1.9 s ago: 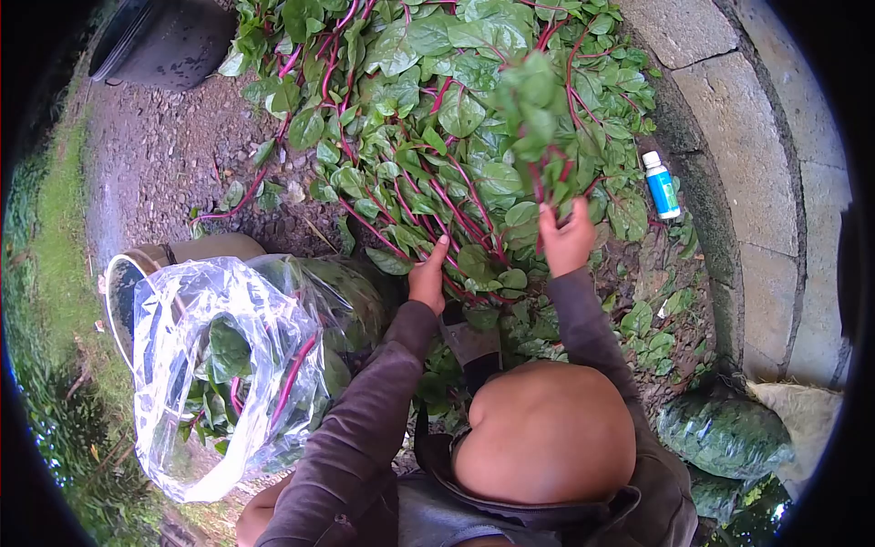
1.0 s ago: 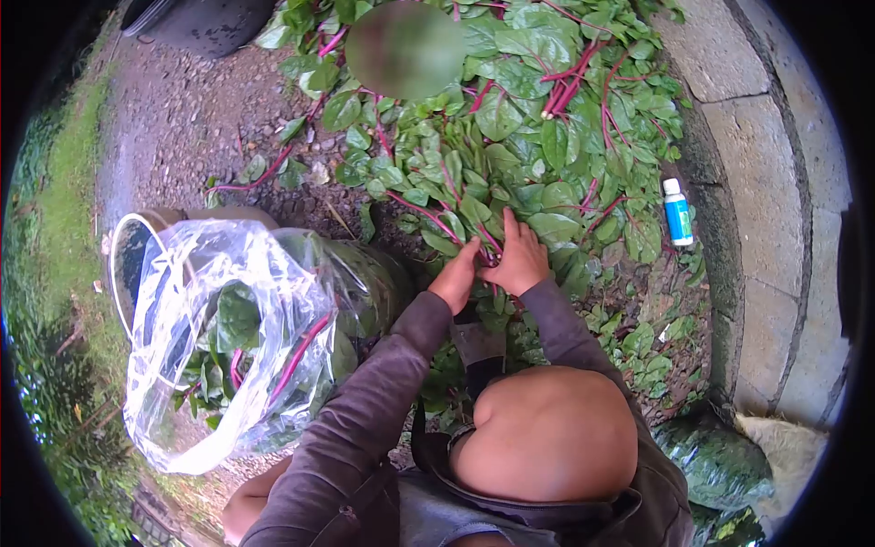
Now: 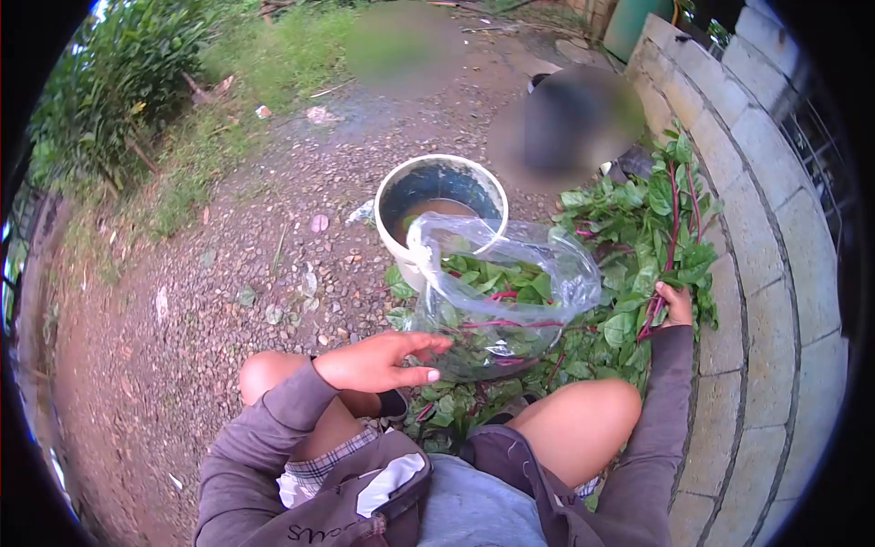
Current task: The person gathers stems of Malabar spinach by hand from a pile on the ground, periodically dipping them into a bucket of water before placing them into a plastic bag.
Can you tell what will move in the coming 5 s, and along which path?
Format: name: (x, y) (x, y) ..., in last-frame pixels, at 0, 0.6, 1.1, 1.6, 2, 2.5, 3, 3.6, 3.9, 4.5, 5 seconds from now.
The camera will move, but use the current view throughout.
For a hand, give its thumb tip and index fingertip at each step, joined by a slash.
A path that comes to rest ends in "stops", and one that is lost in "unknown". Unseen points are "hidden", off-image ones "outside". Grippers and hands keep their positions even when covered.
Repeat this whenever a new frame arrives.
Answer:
bunch of red-stemmed Malabar spinach: (669, 246) (443, 193) (446, 192) (449, 191) (470, 167) (486, 198) (478, 202) stops
left hand: (435, 378)/(449, 343) (374, 339)/(368, 309) (372, 308)/(369, 298) (377, 334)/(374, 290) (395, 316)/(386, 285) (388, 303)/(384, 290) (398, 322)/(388, 299) (403, 319)/(399, 299) stops
right hand: (659, 284)/(663, 277) (448, 205)/(442, 199) (471, 249)/(471, 239) (471, 197)/(456, 186) (498, 176)/(480, 160) (518, 219)/(500, 192) (519, 228)/(504, 191) stops

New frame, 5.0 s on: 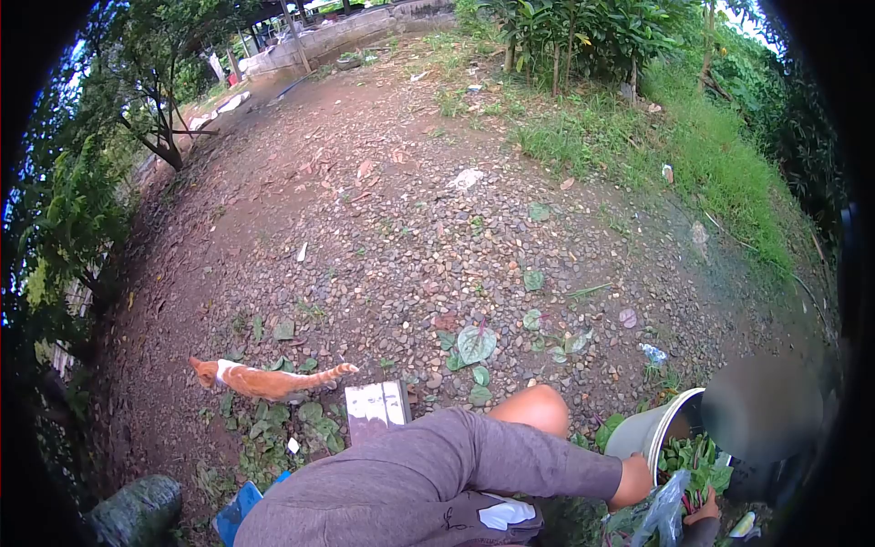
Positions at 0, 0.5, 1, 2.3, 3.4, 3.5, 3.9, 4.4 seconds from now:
bunch of red-stemmed Malabar spinach: (696, 468) (695, 468) (695, 467) (694, 468) (740, 497) (755, 515) hidden (680, 506)
clear plastic bag of spinach: (648, 517) (648, 517) (648, 517) (648, 517) (648, 517) (648, 517) (648, 517) (624, 544)
right hand: (685, 518)/(713, 485) (687, 519)/(713, 485) (686, 520)/(712, 486) (689, 518)/(712, 487) (699, 546)/(731, 538) unknown

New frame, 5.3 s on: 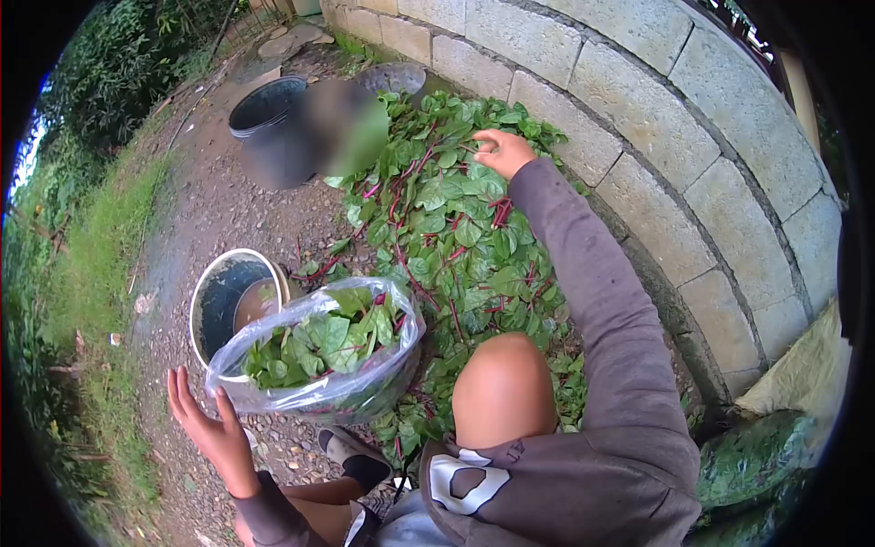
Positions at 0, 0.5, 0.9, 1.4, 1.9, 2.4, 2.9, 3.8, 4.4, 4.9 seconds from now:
bunch of red-stemmed Malabar spinach: (489, 194) (492, 188) (512, 204) (533, 246) (521, 239) (442, 287) (443, 281) (440, 283) (446, 283) (452, 286)
left hand: (212, 392)/(179, 369) (473, 352)/(480, 341) (481, 334)/(485, 321) (482, 318)/(479, 307) (508, 295)/(504, 288) (464, 308)/(466, 305) (469, 302)/(471, 301) (459, 311)/(459, 308) (457, 308)/(458, 305) (470, 320)/(468, 315)
right hand: (476, 159)/(475, 136) (489, 198)/(524, 193) (525, 210)/(540, 186) (557, 258)/(567, 253) (530, 268)/(538, 265) (550, 259)/(554, 253) (511, 275)/(513, 270) (486, 278)/(491, 278) (523, 260)/(528, 259) (482, 281)/(480, 282)

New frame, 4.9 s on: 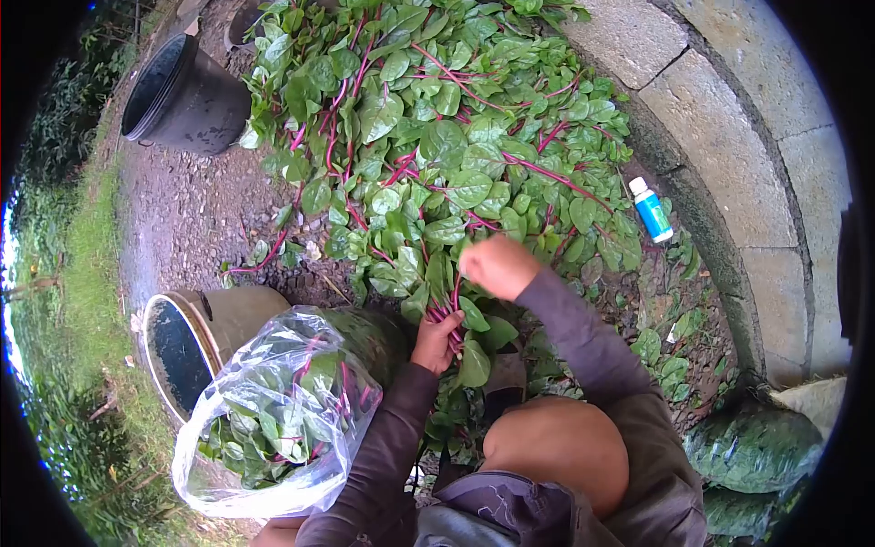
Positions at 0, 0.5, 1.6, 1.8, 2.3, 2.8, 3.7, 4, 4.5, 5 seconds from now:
bunch of red-stemmed Malabar spinach: (427, 271) (425, 280) (408, 274) (398, 284) (401, 274) (411, 270) (402, 276) (392, 287) (392, 285) (402, 278)
left hand: (459, 316)/(457, 305) (454, 330)/(449, 315) (438, 335)/(433, 317) (429, 330)/(428, 318) (433, 311)/(428, 300) (432, 307)/(432, 297) (427, 311)/(431, 300) (422, 318)/(429, 314) stops
right hand: (468, 271)/(466, 269) (499, 192)/(482, 176) (539, 145)/(549, 140) (550, 122)/(566, 110) (504, 188)/(504, 173) (547, 154)/(552, 137) (446, 296)/(443, 270) (435, 307)/(432, 300) (443, 211)/(446, 194) (453, 340)/(460, 330)

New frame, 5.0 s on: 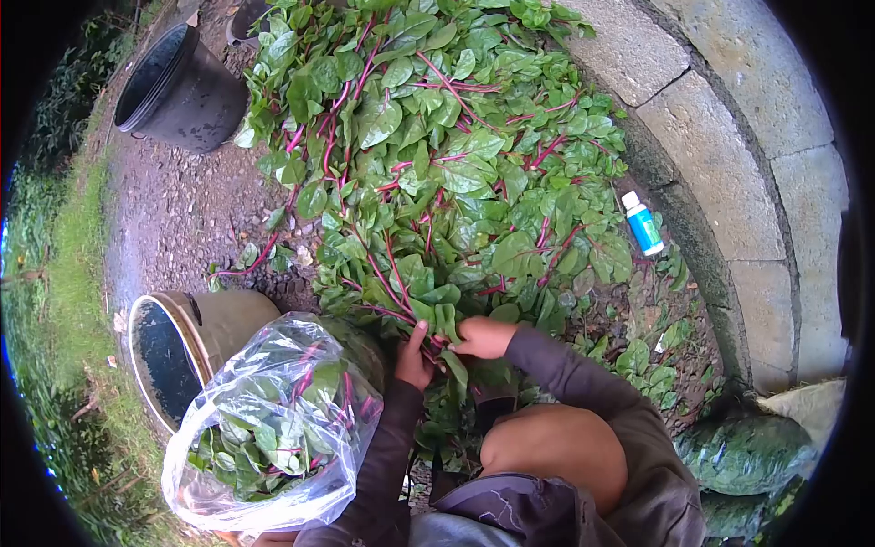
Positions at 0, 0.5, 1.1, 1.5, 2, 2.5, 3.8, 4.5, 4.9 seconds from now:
right hand: (449, 350)/(456, 340) (541, 146)/(553, 156) (542, 144)/(547, 148) (527, 206)/(526, 202) (562, 248)/(563, 257) (544, 235)/(557, 239) (564, 202)/(559, 191) (537, 236)/(540, 228) (528, 258)/(519, 252)

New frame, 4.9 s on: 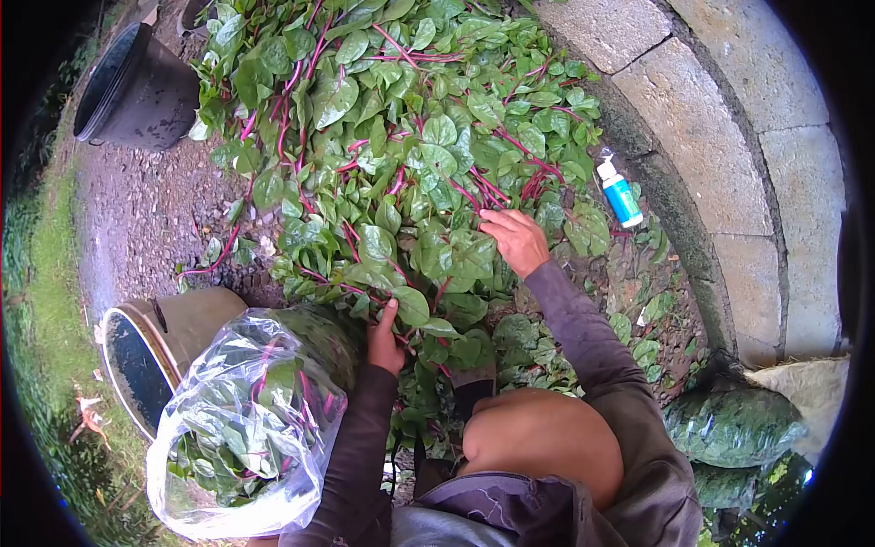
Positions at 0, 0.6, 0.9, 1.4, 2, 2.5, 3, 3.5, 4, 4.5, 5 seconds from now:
bunch of red-stemmed Malabar spinach: (379, 265) (376, 263) (375, 262) (372, 262) (370, 267) (373, 263) (369, 260) (365, 185) hidden (127, 390) (166, 315)
left hand: (392, 303)/(394, 293) (393, 301)/(393, 292) (394, 302)/(394, 294) (395, 301)/(393, 290) (394, 302)/(392, 289) (396, 304)/(394, 293) (384, 300)/(405, 289) (437, 341)/(402, 295) outside outside outside
right hand: (497, 235)/(488, 229) (472, 269)/(466, 258) (485, 268)/(478, 251) (466, 233)/(503, 172) (465, 227)/(479, 173) (438, 292)/(434, 249) (407, 323)/(422, 254) (434, 279)/(447, 225) (366, 144)/outside (141, 392)/(134, 392) (203, 346)/(202, 341)

